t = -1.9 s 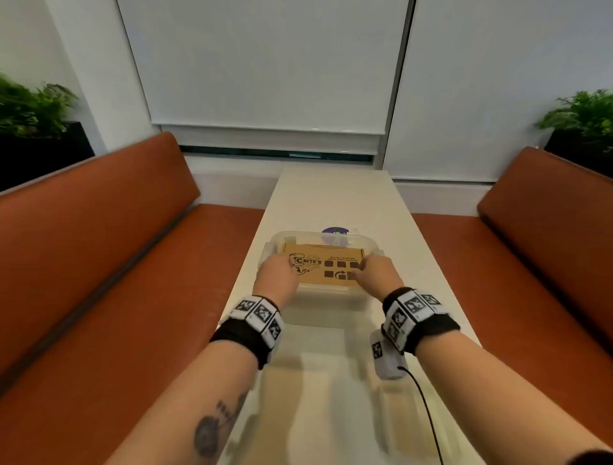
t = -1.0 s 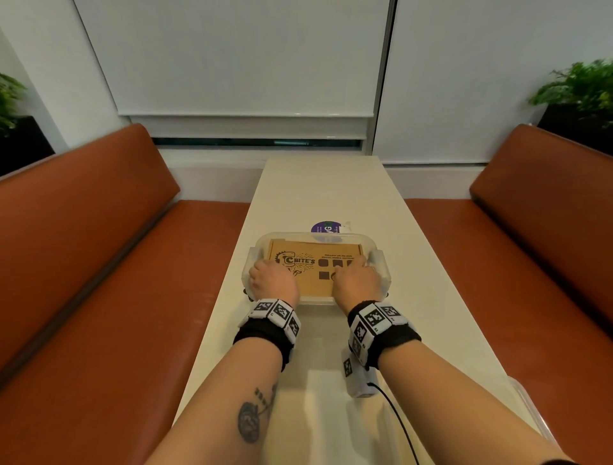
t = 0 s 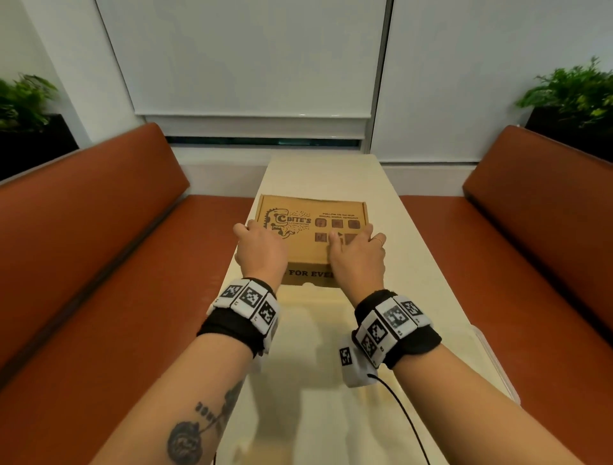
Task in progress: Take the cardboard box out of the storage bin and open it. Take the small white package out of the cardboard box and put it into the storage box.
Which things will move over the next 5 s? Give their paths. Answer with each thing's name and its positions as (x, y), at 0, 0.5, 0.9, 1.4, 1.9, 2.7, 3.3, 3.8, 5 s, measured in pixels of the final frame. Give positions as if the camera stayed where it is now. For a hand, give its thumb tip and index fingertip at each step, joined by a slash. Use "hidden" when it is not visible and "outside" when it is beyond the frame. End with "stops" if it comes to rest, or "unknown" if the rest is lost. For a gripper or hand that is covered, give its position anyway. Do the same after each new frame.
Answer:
brown cardboard box: (312, 240) (281, 344) (283, 369) (285, 369) (284, 365) (275, 365) (281, 324) (290, 328) (282, 337)
left hand: (268, 236)/(263, 235) (234, 320)/(230, 321) (242, 361)/(248, 351) (231, 343)/(234, 352) (236, 334)/(236, 351) (239, 341)/(245, 343) (250, 310)/(246, 303) (246, 295)/(246, 298) (261, 317)/(249, 329)
right hand: (334, 230)/(370, 221) (303, 323)/(348, 301) (309, 356)/(341, 334) (275, 403)/(286, 340) (289, 401)/(270, 353) (281, 336)/(277, 311) (329, 251)/(330, 230) (341, 287)/(346, 280) (305, 346)/(315, 347)

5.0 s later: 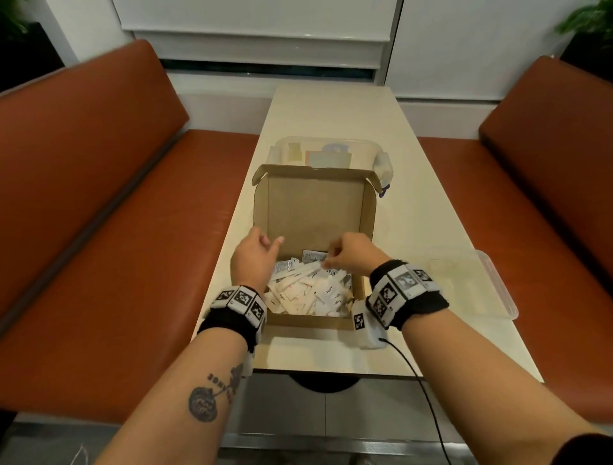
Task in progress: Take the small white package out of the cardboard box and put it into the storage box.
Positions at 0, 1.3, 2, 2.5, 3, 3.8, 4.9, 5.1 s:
bunch of small white packets: hidden hidden (313, 237) (300, 230) (314, 237) (312, 245) (313, 215) (322, 211)
long white stick packet: hidden hidden hidden hidden hidden (332, 232) (347, 231) (350, 238)
left hand: (278, 237)/(267, 247) (252, 271)/(247, 259) (299, 219)/(315, 226) (309, 216)/(321, 227) (324, 240)/(322, 236) (328, 257)/(325, 256) (332, 224)/(327, 225) (340, 223)/(331, 224)
right hand: (322, 263)/(331, 265) (312, 294)/(310, 281) (299, 235)/(306, 243) (310, 234)/(309, 239) (322, 228)/(321, 240) (344, 208)/(342, 212) (364, 229)/(355, 232) (346, 233)/(344, 241)

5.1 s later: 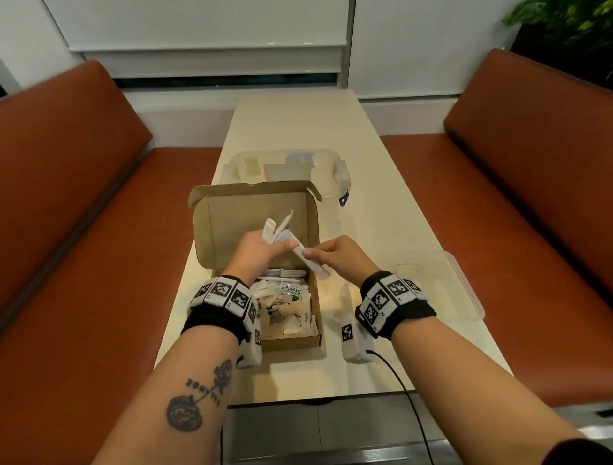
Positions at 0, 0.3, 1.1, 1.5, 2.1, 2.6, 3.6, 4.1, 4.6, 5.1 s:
bunch of small white packets: (276, 230) (289, 233) (308, 245) (310, 247) (329, 252) (347, 268) (347, 236) (346, 236) (341, 240) (342, 242)
long white stick packet: (306, 256) (317, 266) (359, 300) (358, 301) (355, 302) stops
small white square packet: hidden hidden hidden hidden hidden (365, 241) (379, 250) (383, 240) (388, 273) (386, 273)
left hand: (296, 240)/(287, 242) (306, 241)/(302, 241) (311, 241)/(312, 246) (313, 245)/(313, 252) (337, 249)/(338, 259) (360, 252)/(364, 267) (365, 232)/(362, 251) (361, 237)/(363, 249) (350, 248)/(353, 259) (353, 249)/(354, 260)
right hand: (304, 250)/(304, 257) (314, 266)/(314, 260) (363, 295)/(360, 296) (366, 290)/(359, 290) (340, 249)/(340, 255) (371, 230)/(372, 236) (379, 239)/(377, 242) (374, 245)/(380, 246) (391, 266)/(387, 266) (392, 259)/(387, 261)

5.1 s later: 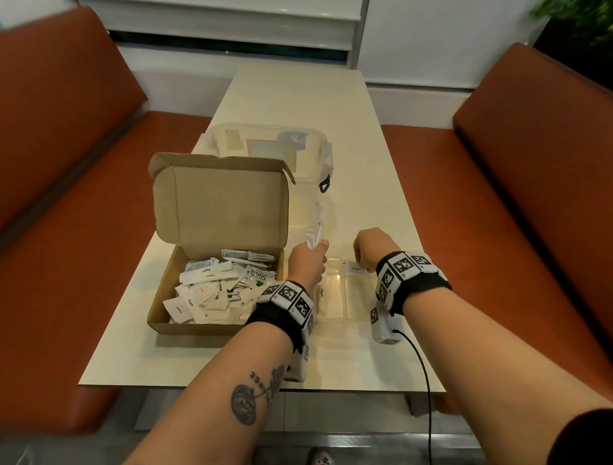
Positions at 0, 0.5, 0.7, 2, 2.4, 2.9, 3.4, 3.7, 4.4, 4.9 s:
bunch of small white packets: (314, 230) (315, 230) (316, 229) (314, 237) (312, 229) (313, 223) (306, 216) (308, 217) (307, 236) (309, 236)
long white stick packet: hidden hidden hidden (329, 229) (329, 238) (337, 228) (339, 241) (330, 247) (328, 292) (328, 297)
left hand: (324, 239)/(325, 251) (325, 239)/(325, 253) (324, 239)/(325, 255) (312, 225)/(326, 220) (322, 236)/(332, 236) (329, 228)/(332, 231) (328, 213)/(326, 216) (333, 220)/(329, 221) (319, 233)/(323, 240) (321, 235)/(325, 244)
right hand: (366, 254)/(361, 255) (367, 259)/(362, 258) (364, 256)/(361, 254) (315, 245)/(329, 232) (333, 233)/(339, 235) (345, 218)/(356, 206) (331, 233)/(332, 235) (327, 239)/(332, 242) (328, 285)/(333, 278) (337, 289)/(332, 281)

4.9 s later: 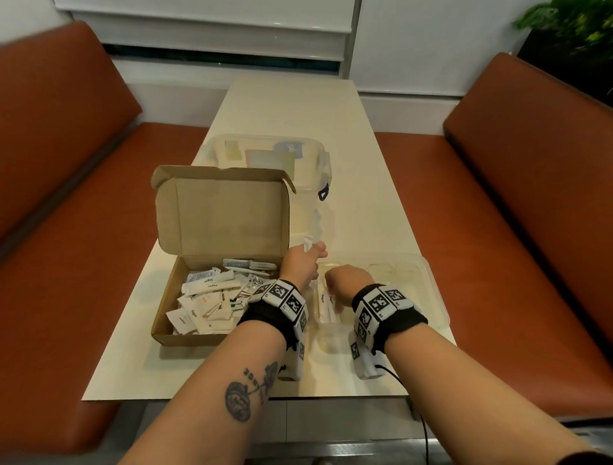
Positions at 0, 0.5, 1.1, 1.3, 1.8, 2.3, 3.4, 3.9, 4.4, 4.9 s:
bunch of small white packets: (309, 244) (308, 244) (303, 239) (300, 239) (302, 233) (306, 231) (317, 240) hidden hidden hidden
long white stick packet: hidden hidden (314, 254) (318, 250) (332, 230) (330, 227) (352, 234) (332, 291) stops
left hand: (321, 242)/(326, 251) (318, 240)/(325, 250) (305, 220)/(318, 235) (311, 219)/(322, 241) (319, 224)/(320, 232) (322, 227)/(327, 229) (344, 238)/(340, 243) (318, 263)/(310, 255) (317, 267)/(311, 262) (306, 246)/(309, 258)
right hand: (339, 295)/(334, 287) (327, 300)/(331, 287) (308, 257)/(313, 257) (317, 252)/(320, 252) (345, 229)/(346, 222) (348, 234)/(349, 226) (345, 236)/(360, 227) (332, 280)/(333, 278) (337, 279)/(332, 279) (325, 273)/(325, 269)

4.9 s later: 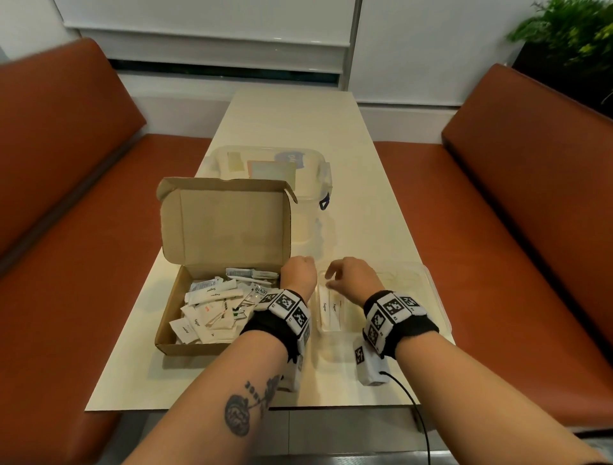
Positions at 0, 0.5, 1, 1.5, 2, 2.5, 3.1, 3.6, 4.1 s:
small white square packet: hidden (326, 252) (351, 260) (357, 286) (352, 289) (352, 287) (348, 289) stops
left hand: (308, 255)/(311, 267) (321, 227)/(337, 222) (348, 261)/(344, 251) (309, 278)/(309, 262) (310, 279)/(310, 263) (309, 282)/(319, 274) (243, 257)/(246, 261) (178, 281)/(176, 282) (176, 283)/(178, 280)
right hand: (327, 282)/(327, 277) (331, 244)/(330, 241) (346, 254)/(343, 248) (369, 277)/(362, 278) (367, 277)/(359, 278) (365, 282)/(362, 282) (253, 264)/(265, 267) (234, 336)/(236, 312) (256, 332)/(235, 329)

